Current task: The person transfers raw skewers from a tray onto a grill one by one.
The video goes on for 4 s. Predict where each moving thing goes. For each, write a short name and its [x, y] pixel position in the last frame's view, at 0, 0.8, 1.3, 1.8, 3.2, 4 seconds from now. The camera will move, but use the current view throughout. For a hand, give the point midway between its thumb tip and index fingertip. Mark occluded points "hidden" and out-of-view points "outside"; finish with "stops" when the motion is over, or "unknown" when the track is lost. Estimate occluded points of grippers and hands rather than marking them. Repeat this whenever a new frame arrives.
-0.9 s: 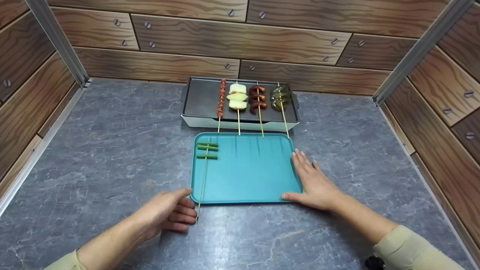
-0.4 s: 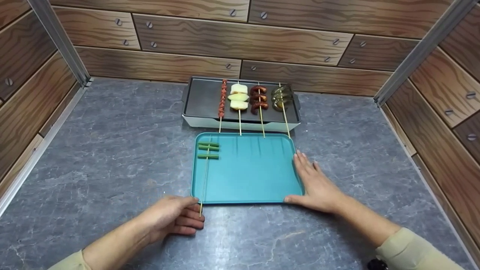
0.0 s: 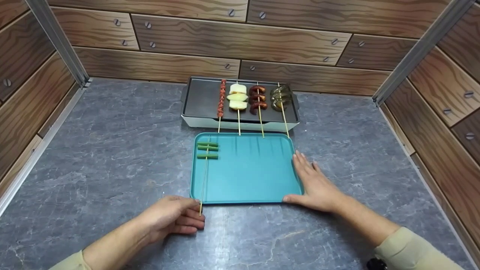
green bean skewer: [207, 159] [207, 159] [207, 159] [207, 158] [194, 132] [194, 103]
left hand: [210, 210] [214, 209] [213, 209] [214, 208] [204, 190] [204, 159]

